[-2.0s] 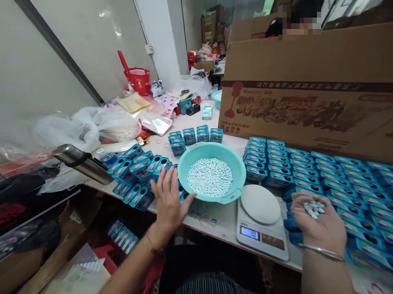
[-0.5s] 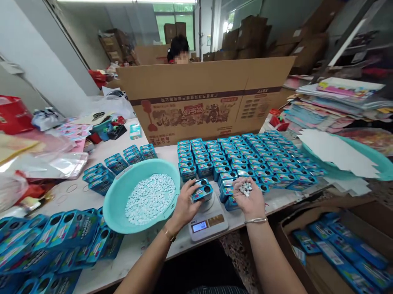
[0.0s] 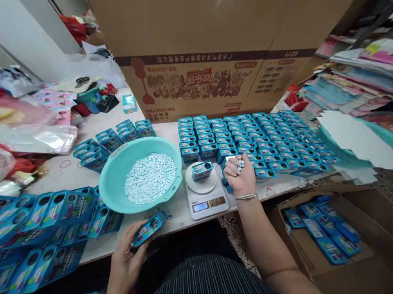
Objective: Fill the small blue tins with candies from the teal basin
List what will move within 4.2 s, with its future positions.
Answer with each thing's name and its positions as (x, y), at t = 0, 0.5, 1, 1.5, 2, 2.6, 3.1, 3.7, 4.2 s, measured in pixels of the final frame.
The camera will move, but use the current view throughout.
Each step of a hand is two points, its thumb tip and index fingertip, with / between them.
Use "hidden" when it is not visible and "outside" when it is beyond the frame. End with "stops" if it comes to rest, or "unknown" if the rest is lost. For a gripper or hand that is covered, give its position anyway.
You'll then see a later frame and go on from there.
small blue tin: (202, 171) (202, 171) (205, 167) (205, 169) (197, 174) (200, 171) (206, 166) (211, 172) (186, 143)
small blue tin: (149, 229) (140, 226) stops
handful of pale candies: (239, 165) (227, 158) (215, 154) (224, 151) (243, 157) (233, 153) (230, 166) (219, 167) (231, 166)
left hand: (148, 237)/(147, 224) (137, 240)/(126, 227) (207, 172)/(202, 157) (207, 171)/(202, 158) (175, 187)/(168, 174) (199, 178)/(195, 160) (202, 172)/(203, 161) (202, 179)/(215, 168) (189, 147)/(182, 136)
right hand: (241, 151)/(241, 160) (233, 141)/(229, 151) (220, 136)/(216, 149) (228, 135)/(226, 147) (244, 145)/(245, 153) (232, 140)/(234, 149) (234, 157)/(234, 160) (220, 158)/(222, 162) (226, 156)/(231, 161)

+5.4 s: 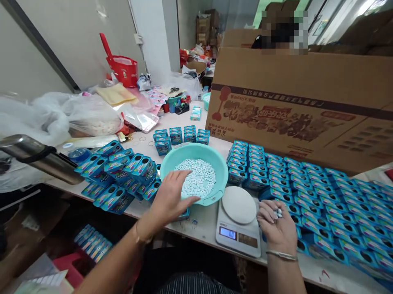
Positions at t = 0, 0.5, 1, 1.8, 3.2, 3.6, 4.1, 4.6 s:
small blue tin: (183, 214) (184, 219) (251, 198) (247, 196) (247, 196) (247, 196) (251, 198) (254, 199)
handful of pale candies: (278, 213) (283, 224) (299, 228) (291, 204) (317, 210) (331, 225) (317, 222) (301, 216)
left hand: (197, 190)/(194, 168) (181, 220)/(185, 203) (244, 198)/(250, 176) (224, 202)/(221, 180) (237, 186)/(235, 166) (234, 190)/(234, 174) (245, 198)/(252, 190) (255, 199)/(258, 198)
right hand: (274, 200)/(280, 206) (279, 209)/(285, 216) (300, 213)/(305, 222) (300, 190)/(296, 198) (319, 195)/(322, 208) (330, 209)/(337, 225) (321, 208)/(325, 220) (302, 202)/(303, 213)

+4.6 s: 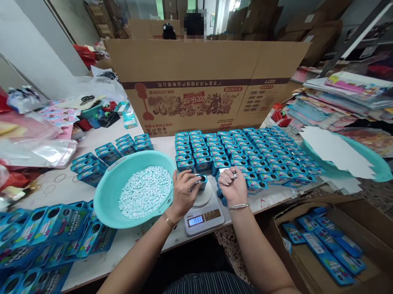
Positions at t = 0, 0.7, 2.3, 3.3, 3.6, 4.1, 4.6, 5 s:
small blue tin: (201, 182) (199, 182) (158, 140) stops
small blue tin: hidden hidden hidden (170, 185) (200, 179) (193, 181) stops
small blue tin: hidden hidden hidden (179, 192) (202, 184) (150, 243) (174, 229) (168, 227)
handful of pale candies: (234, 176) (247, 180) (229, 178) (240, 188) (258, 192) (235, 177) (222, 169) (221, 167)
left hand: (201, 181)/(203, 179) (201, 183)/(198, 167) (75, 213)/(14, 213) (179, 200)/(177, 180) (200, 190)/(203, 179) (151, 247)/(153, 230) (165, 233)/(172, 218) (170, 222)/(166, 204)
right hand: (231, 164)/(234, 172) (244, 169)/(250, 176) (221, 173)/(228, 177) (236, 176)/(244, 183) (253, 180)/(260, 186) (236, 169)/(237, 174) (223, 157)/(222, 164) (223, 156)/(221, 162)

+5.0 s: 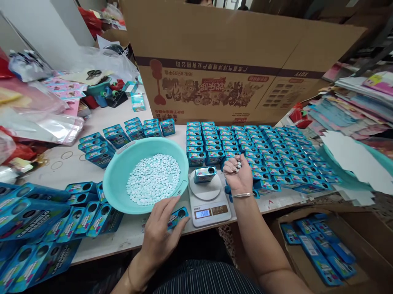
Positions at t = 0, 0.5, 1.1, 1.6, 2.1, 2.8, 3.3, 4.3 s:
small blue tin: (204, 175) (212, 173) (223, 174) (222, 172) (217, 167) (215, 179) (215, 181) hidden
handful of pale candies: (237, 165) (235, 174) (229, 177) (229, 176) (231, 177) (257, 179) (265, 183) (248, 183)
left hand: (182, 215)/(180, 197) (208, 176)/(211, 167) (216, 176)/(224, 171) (216, 175)/(223, 169) (214, 172)/(218, 162) (215, 190)/(229, 171) (215, 187)/(228, 169) (219, 177)/(221, 182)
right hand: (241, 153)/(239, 160) (242, 165)/(241, 170) (234, 165)/(234, 170) (233, 166)/(234, 169) (235, 164)/(237, 169) (257, 166)/(261, 174) (266, 169)/(270, 177) (250, 167)/(252, 177)

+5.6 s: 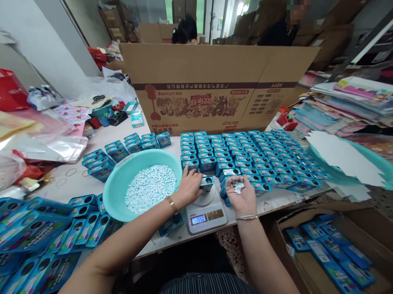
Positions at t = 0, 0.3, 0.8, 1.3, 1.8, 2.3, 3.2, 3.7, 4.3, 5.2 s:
small blue tin: (206, 184) (210, 179) (212, 179) (211, 179) (206, 176) (206, 184) (206, 182) (202, 185) (205, 182) (208, 183)
handful of pale candies: (238, 186) (228, 187) (224, 186) (224, 186) (227, 186) (240, 184) (248, 175) (252, 182) (236, 177) (222, 173)
left hand: (204, 190)/(203, 179) (205, 183)/(208, 175) (205, 182)/(211, 177) (203, 182)/(211, 175) (208, 183)/(205, 171) (206, 190)/(202, 178) (205, 192)/(212, 172) (190, 185)/(188, 164) (205, 187)/(206, 171) (217, 177)/(218, 178)
right hand: (241, 173)/(243, 180) (233, 174)/(233, 181) (228, 173)/(227, 179) (227, 174)/(228, 179) (229, 170)/(231, 179) (239, 171)/(242, 180) (245, 163)/(251, 173) (251, 168)/(255, 178) (236, 163)/(238, 173) (227, 156)/(224, 168)

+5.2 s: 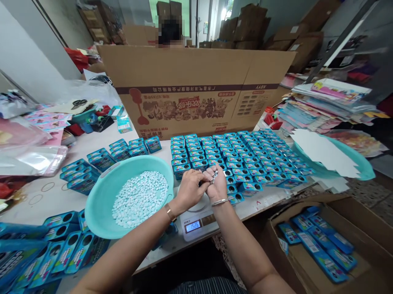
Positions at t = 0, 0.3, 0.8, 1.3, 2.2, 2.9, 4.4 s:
small blue tin: (200, 188) (201, 188) (193, 174) (152, 144) (153, 148) stops
small blue tin: (166, 235) (166, 235) (166, 235) (166, 235) (168, 237) (187, 189) (193, 187)
handful of pale candies: (214, 176) (227, 175) (236, 177) (247, 182) (237, 194) (235, 188) (217, 179)
left hand: (208, 182)/(210, 182) (201, 178)/(202, 180) (191, 177)/(193, 157) (153, 146)/(157, 134) (160, 244)/(170, 220) (186, 193)/(174, 165) (190, 193)/(192, 184)
right hand: (217, 159)/(216, 172) (229, 162)/(230, 171) (235, 165)/(241, 173) (241, 174)/(251, 176) (234, 179)/(240, 189) (236, 171)/(238, 182) (222, 165)/(221, 173)

